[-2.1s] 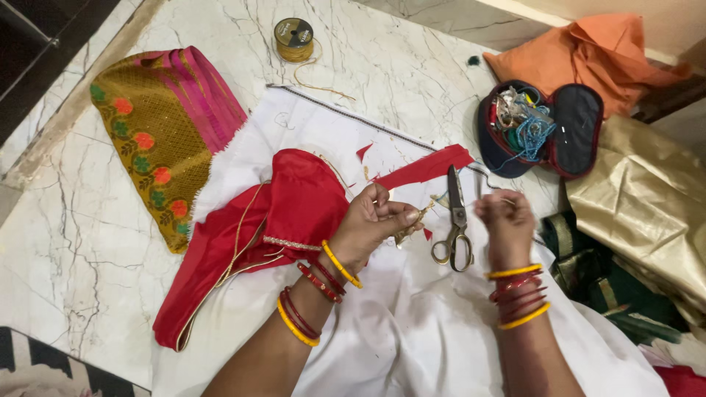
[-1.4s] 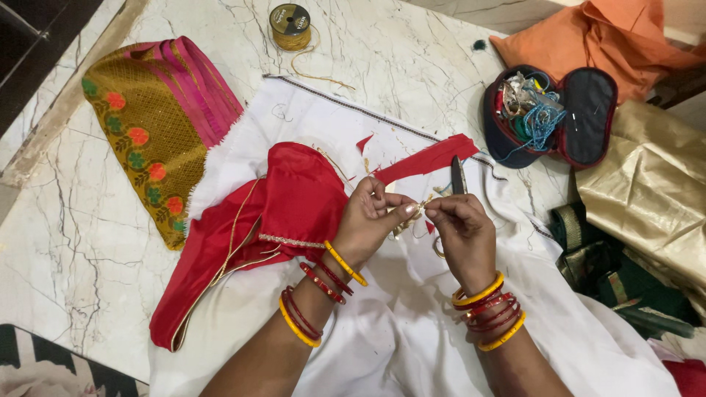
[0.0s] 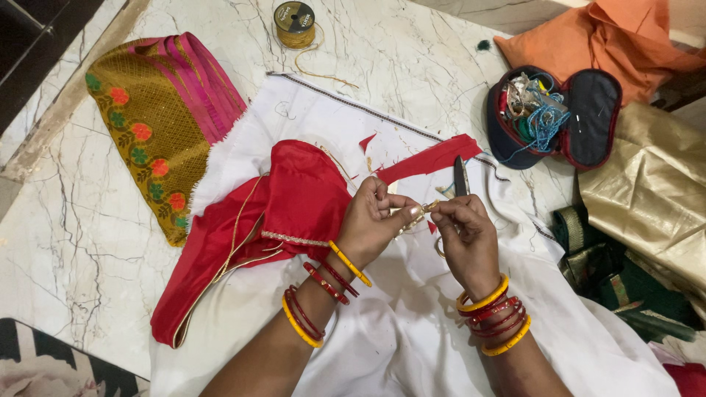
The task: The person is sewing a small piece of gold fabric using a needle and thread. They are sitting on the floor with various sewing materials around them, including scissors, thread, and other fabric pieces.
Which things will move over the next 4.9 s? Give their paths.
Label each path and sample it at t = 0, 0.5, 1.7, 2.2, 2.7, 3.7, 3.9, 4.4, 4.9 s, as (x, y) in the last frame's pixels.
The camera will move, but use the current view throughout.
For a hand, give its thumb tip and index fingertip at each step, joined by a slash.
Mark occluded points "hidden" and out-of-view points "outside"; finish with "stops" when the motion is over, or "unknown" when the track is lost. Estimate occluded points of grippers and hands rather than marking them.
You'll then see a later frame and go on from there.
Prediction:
small gold fabric piece: (421, 213) (426, 215) (394, 209) (392, 198) (381, 197) (397, 196) (406, 201) (406, 212) (427, 221)
sewing needle with thread: (429, 210) (429, 215) (493, 232) (594, 258) (516, 239) (415, 214) (417, 213) (420, 211) (441, 198)
left hand: (411, 208)/(391, 196) (417, 212)/(393, 198) (396, 197)/(369, 192) (388, 189)/(361, 186) (375, 182)/(363, 183) (393, 196)/(378, 189) (405, 205)/(388, 196) (411, 212)/(387, 196) (418, 230)/(421, 218)
right hand: (436, 218)/(433, 209) (432, 219)/(432, 215) (540, 221)/(535, 234) (678, 281)/(660, 281) (525, 240)/(523, 233) (425, 224)/(417, 217) (422, 218)/(415, 220) (426, 215)/(429, 215) (449, 207)/(445, 200)

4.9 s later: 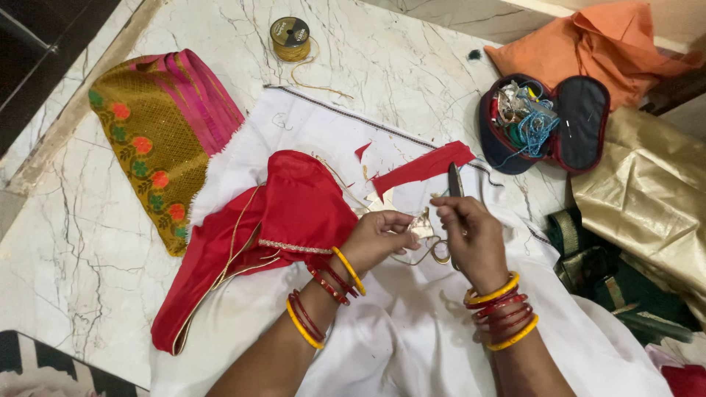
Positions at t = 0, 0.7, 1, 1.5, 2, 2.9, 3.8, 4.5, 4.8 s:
small gold fabric piece: (420, 226) (400, 199) (402, 195) (410, 193) (418, 196) (418, 194) (420, 196) (415, 203) (415, 200)
sewing needle with thread: (432, 203) (491, 265) (501, 285) (467, 239) (419, 225) (417, 223) (413, 224) stops
left hand: (412, 235)/(414, 224) (395, 212)/(391, 207) (400, 214)/(400, 193) (399, 209)/(405, 189) (409, 219)/(414, 192) (410, 218)/(415, 192) (408, 219)/(416, 200) (403, 210)/(408, 198) (407, 214)/(408, 199)
right hand: (441, 211)/(437, 205) (529, 236)/(525, 217) (539, 255)/(541, 251) (489, 240)/(485, 237) (425, 237)/(422, 225) (424, 238)/(420, 222) (420, 235)/(418, 222) stops

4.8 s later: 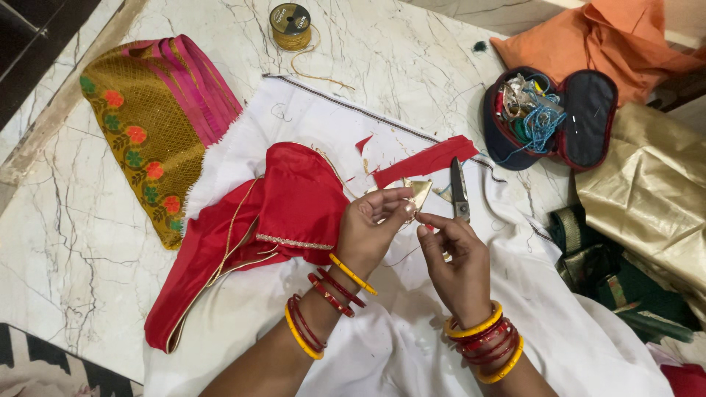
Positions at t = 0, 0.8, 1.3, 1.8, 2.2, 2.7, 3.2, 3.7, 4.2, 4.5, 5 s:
small gold fabric piece: (419, 193) (424, 196) (428, 198) (435, 216) (432, 217) (417, 198) (418, 196) (414, 193) (423, 194) (423, 193) (415, 195)
sewing needle with thread: (415, 218) (416, 221) (421, 216) (552, 186) (625, 195) (415, 228) (413, 224) (413, 222) (417, 220) (421, 217) (416, 220)
left hand: (411, 208)/(412, 192) (410, 208)/(385, 202) (415, 216)/(397, 212) (418, 224)/(398, 216) (416, 223)/(395, 216) (406, 206)/(385, 204) (407, 208)/(386, 207) (406, 208)/(383, 209) (413, 209)/(388, 211) (416, 210)/(390, 208) (408, 202)/(383, 194)
right hand: (420, 233)/(419, 217) (420, 231)/(419, 221) (428, 223)/(429, 214) (575, 184)/(565, 189) (680, 190)/(672, 195) (424, 235)/(419, 226) (420, 235)/(416, 225) (418, 232)/(416, 221) (422, 231)/(420, 221) (425, 227)/(423, 220) (420, 229)/(417, 219)

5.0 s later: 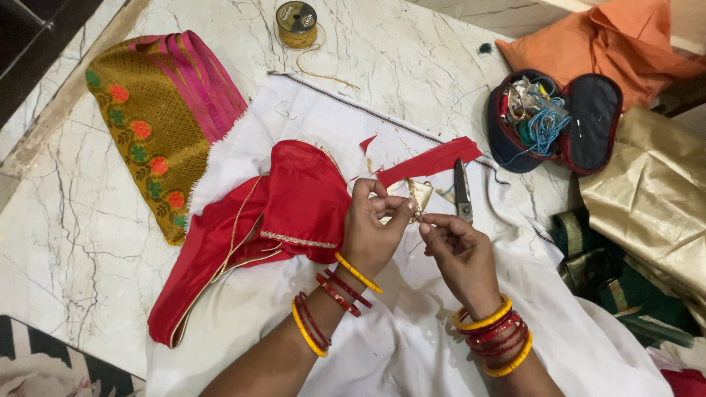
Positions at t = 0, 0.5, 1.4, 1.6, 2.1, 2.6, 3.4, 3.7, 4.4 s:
left hand: (412, 202)/(387, 194) (409, 204)/(383, 195) (409, 205)/(383, 200) (409, 205)/(383, 204) (412, 209)/(391, 192) (410, 210)/(392, 194) (413, 220)/(399, 201) (410, 208)/(384, 186) (404, 203)/(379, 189)

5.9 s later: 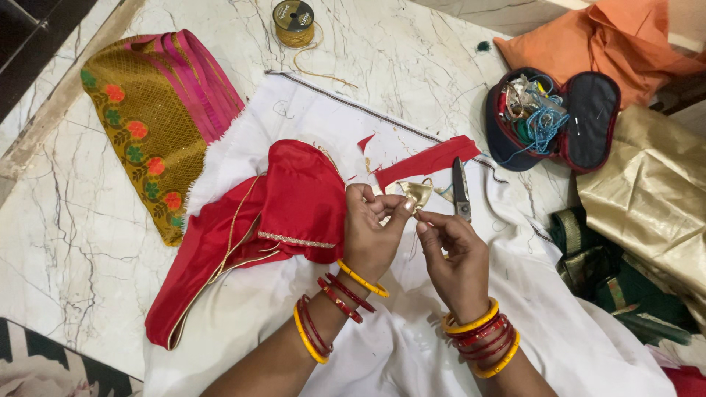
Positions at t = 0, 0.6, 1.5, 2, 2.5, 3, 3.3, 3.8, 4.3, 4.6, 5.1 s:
small gold fabric piece: (417, 194) (421, 202) (444, 241) (441, 249) (440, 255) (427, 242) (417, 208) (416, 193) (417, 195) (419, 195) (422, 196)
sewing needle with thread: (416, 216) (426, 212) (514, 192) (606, 182) (611, 181) (623, 180) (652, 190) (435, 225) (418, 217) stops
left hand: (408, 204)/(378, 197) (414, 211)/(388, 204) (430, 252)/(423, 222) (424, 262)/(423, 232) (422, 266)/(437, 249) (419, 253)/(436, 233) (413, 226)/(418, 198) (415, 211)/(414, 170) (408, 206)/(417, 176) (409, 209)/(418, 177) (409, 212)/(421, 181)
right hand: (421, 229)/(419, 216) (432, 218)/(431, 210) (532, 190)/(526, 192) (632, 180)/(621, 184) (636, 180)/(624, 183) (632, 182)/(620, 198) (658, 194)/(637, 203) (451, 226)/(445, 221) (426, 225)/(420, 215) stops

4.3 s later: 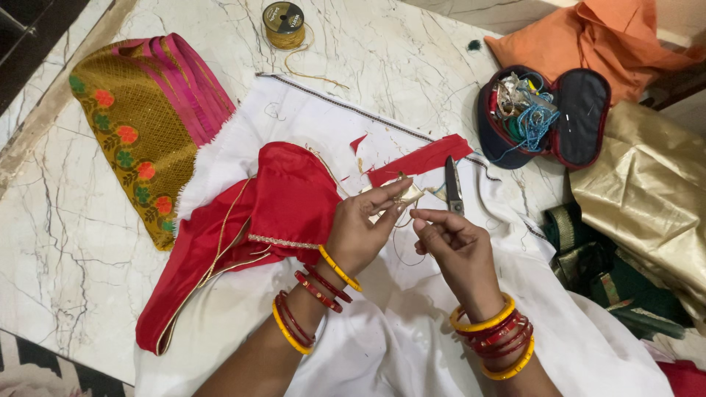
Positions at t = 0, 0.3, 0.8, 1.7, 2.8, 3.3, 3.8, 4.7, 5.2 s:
left hand: (401, 206)/(409, 177) (402, 210)/(410, 178) (402, 213)/(413, 181) (403, 213)/(410, 180) (400, 203)/(385, 185) (395, 203)/(382, 195) (402, 206)/(397, 191) (394, 199)/(401, 203) (398, 200)/(406, 205)
right hand: (419, 225)/(413, 216) (414, 227)/(408, 216) (415, 228)/(409, 215) (414, 225)/(412, 212) (406, 232)/(407, 216) (404, 232)/(404, 216) (402, 234)/(403, 219) (405, 232)/(406, 215) (407, 229)/(408, 218)

